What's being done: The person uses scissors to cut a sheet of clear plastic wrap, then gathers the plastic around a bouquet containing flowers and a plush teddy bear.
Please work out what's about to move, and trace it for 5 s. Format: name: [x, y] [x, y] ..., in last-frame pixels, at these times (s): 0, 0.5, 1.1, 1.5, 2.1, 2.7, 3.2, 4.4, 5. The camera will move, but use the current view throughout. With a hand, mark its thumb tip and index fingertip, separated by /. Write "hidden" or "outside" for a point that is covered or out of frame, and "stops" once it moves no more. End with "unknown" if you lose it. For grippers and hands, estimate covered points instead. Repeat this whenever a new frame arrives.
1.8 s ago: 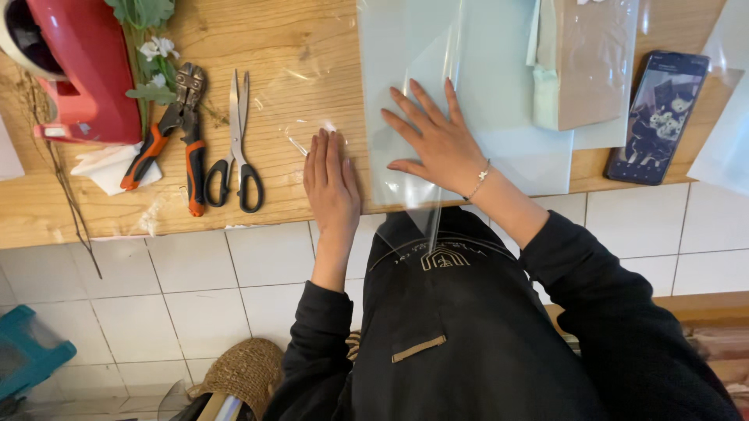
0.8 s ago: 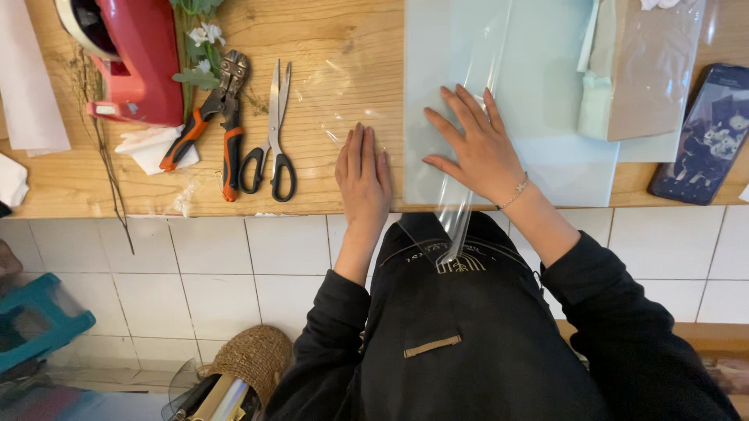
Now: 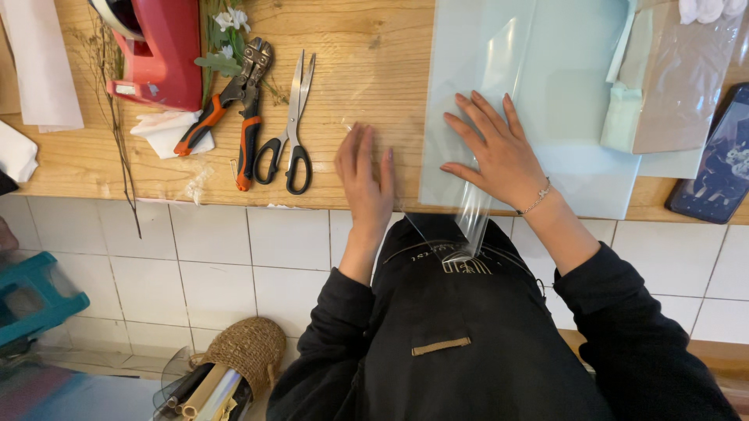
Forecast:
clear plastic wrap sheet: [433, 105] [437, 110] [469, 109] [472, 107] [474, 109] [381, 105] [384, 101] [380, 93] [383, 100]
left hand: [386, 151]/[371, 126] [383, 146]/[354, 120] [444, 159]/[393, 114] [456, 157]/[459, 120] [455, 158]/[457, 117] [369, 153]/[359, 113] [401, 157]/[384, 122] [392, 152]/[375, 123] [363, 129]/[366, 121]
right hand: [441, 165]/[444, 115] [440, 165]/[451, 119] [445, 164]/[450, 120] [465, 139]/[467, 128] [470, 141]/[460, 127] [386, 135]/[384, 125] [392, 134]/[396, 110] [391, 106]/[411, 77] [395, 124]/[416, 81]

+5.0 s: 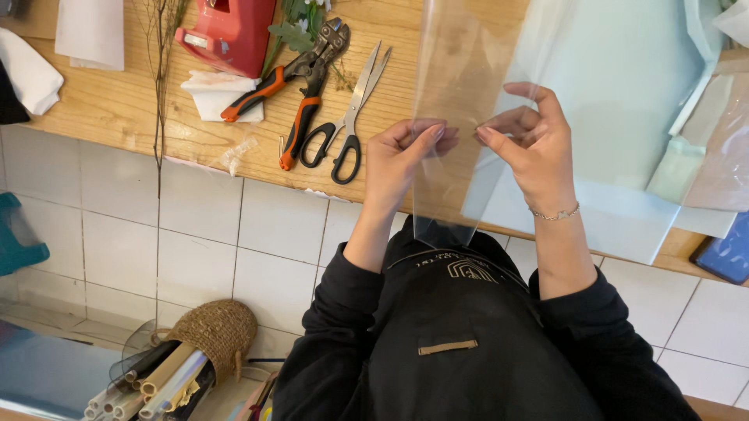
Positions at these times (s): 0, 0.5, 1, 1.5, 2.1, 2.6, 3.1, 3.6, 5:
clear plastic wrap sheet: [470, 103] [491, 107] [497, 110] [506, 114] [512, 114] [500, 112] [492, 108] [497, 108] [500, 111]
left hand: [445, 128]/[446, 120] [452, 149]/[454, 139] [467, 155]/[466, 145] [461, 164]/[464, 158] [466, 164]/[469, 157] [460, 161]/[464, 156] [463, 151]/[461, 142] [465, 157]/[463, 147] [469, 153]/[467, 145]
right hand: [477, 129]/[507, 91] [506, 128]/[510, 123] [524, 135]/[518, 121] [573, 81]/[566, 90] [570, 85]/[575, 91] [557, 184]/[538, 119] [551, 144]/[569, 149] [557, 150]/[548, 144] [540, 141]/[540, 139]

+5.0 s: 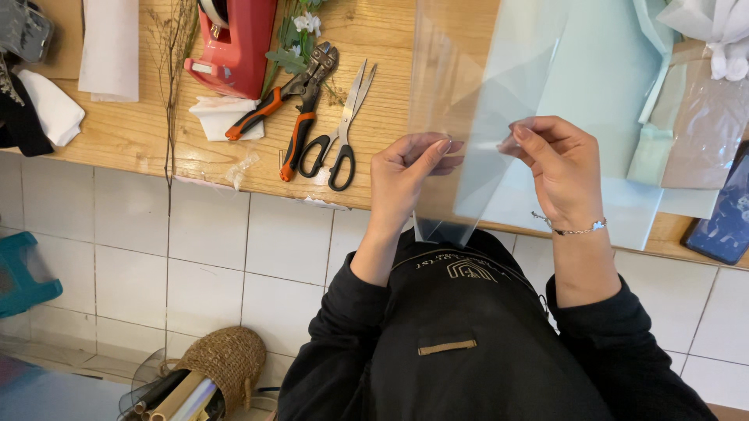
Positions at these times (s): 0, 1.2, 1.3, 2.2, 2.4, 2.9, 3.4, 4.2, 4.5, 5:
clear plastic wrap sheet: [475, 105] [473, 103] [473, 104] [470, 103] [472, 106] [474, 105] [476, 103] [507, 105] [510, 106] [500, 110]
left hand: [449, 144]/[448, 138] [452, 143]/[450, 137] [451, 142]/[451, 137] [449, 141]/[448, 136] [452, 138]/[443, 115] [438, 132]/[439, 108] [439, 102]/[441, 81] [470, 151]/[472, 145] stops
right hand: [516, 130]/[516, 129] [512, 128]/[517, 116] [514, 130]/[520, 112] [503, 136]/[506, 133] [507, 130]/[512, 130] [509, 130]/[514, 131] [509, 135]/[512, 134] [548, 84]/[551, 80] [554, 82]/[557, 86] [539, 133]/[535, 84]

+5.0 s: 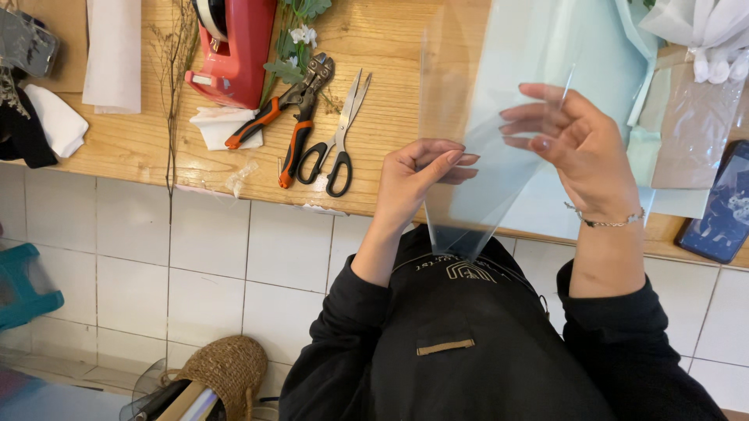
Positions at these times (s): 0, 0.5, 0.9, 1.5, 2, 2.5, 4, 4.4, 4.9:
clear plastic wrap sheet: [489, 117] [494, 118] [481, 117] [473, 118] [481, 119] [498, 116] [495, 113] [500, 114] [510, 119]
left hand: [456, 156]/[462, 150] [461, 160]/[465, 148] [450, 153]/[457, 148] [452, 146]/[457, 137] [461, 153]/[464, 142] [463, 154]/[467, 143] [450, 151]/[459, 105] [459, 161]/[462, 155] [459, 171]/[462, 167]
right hand: [527, 138]/[523, 91] [522, 136]/[529, 132] [565, 130]/[530, 117] [515, 163]/[508, 144] [505, 155]/[508, 154] [533, 107]/[529, 100] [518, 141]/[555, 74] [523, 138]/[558, 72] [563, 96]/[564, 90]

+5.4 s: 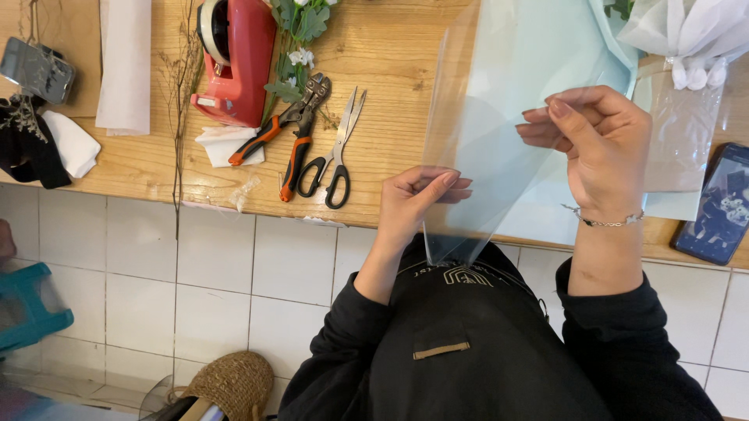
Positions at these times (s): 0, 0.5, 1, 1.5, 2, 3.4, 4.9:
clear plastic wrap sheet: [497, 129] [493, 124] [478, 122] [474, 118] [504, 102] [433, 130] [436, 131]
left hand: [452, 178]/[457, 174] [448, 168]/[454, 166] [443, 158]/[446, 155] [437, 161]/[403, 120] [478, 150]/[489, 148] [418, 133]/[410, 133] [402, 122]/[394, 114]
right hand: [550, 104]/[550, 103] [558, 139]/[549, 88] [504, 153]/[507, 141] [516, 135]/[525, 140] [528, 132]/[542, 146] [420, 136]/[410, 119] [428, 146]/[408, 121]

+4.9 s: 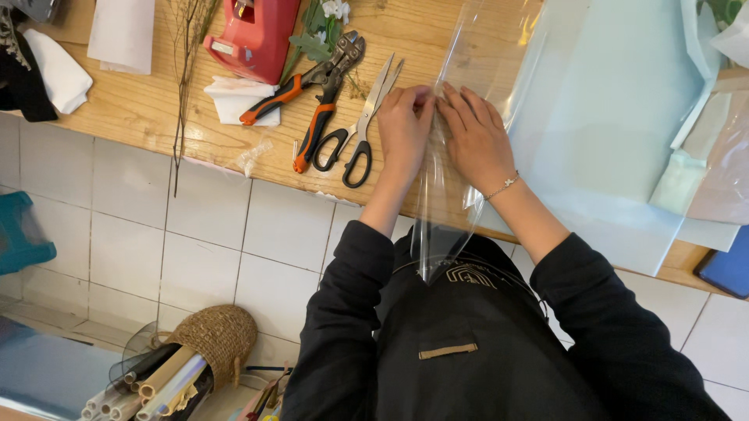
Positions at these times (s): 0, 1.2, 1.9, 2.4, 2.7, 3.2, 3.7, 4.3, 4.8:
clear plastic wrap sheet: [470, 117] [474, 114] [475, 114] [473, 112] [470, 106] [491, 108] [536, 110] [600, 120] [558, 69]
left hand: [434, 101]/[427, 91] [438, 94]/[430, 93] [440, 103]/[434, 100] [440, 101]/[436, 99] [436, 100]/[435, 98] [441, 109]/[436, 103] [488, 132]/[484, 95] [546, 143]/[553, 136] [541, 128]/[534, 125]
right hand: [459, 132]/[443, 101] [459, 131]/[442, 101] [460, 127]/[450, 107] [458, 125]/[452, 112] [488, 109]/[528, 74] [498, 126]/[504, 121] [536, 132]/[544, 130] [589, 149]/[594, 143] outside

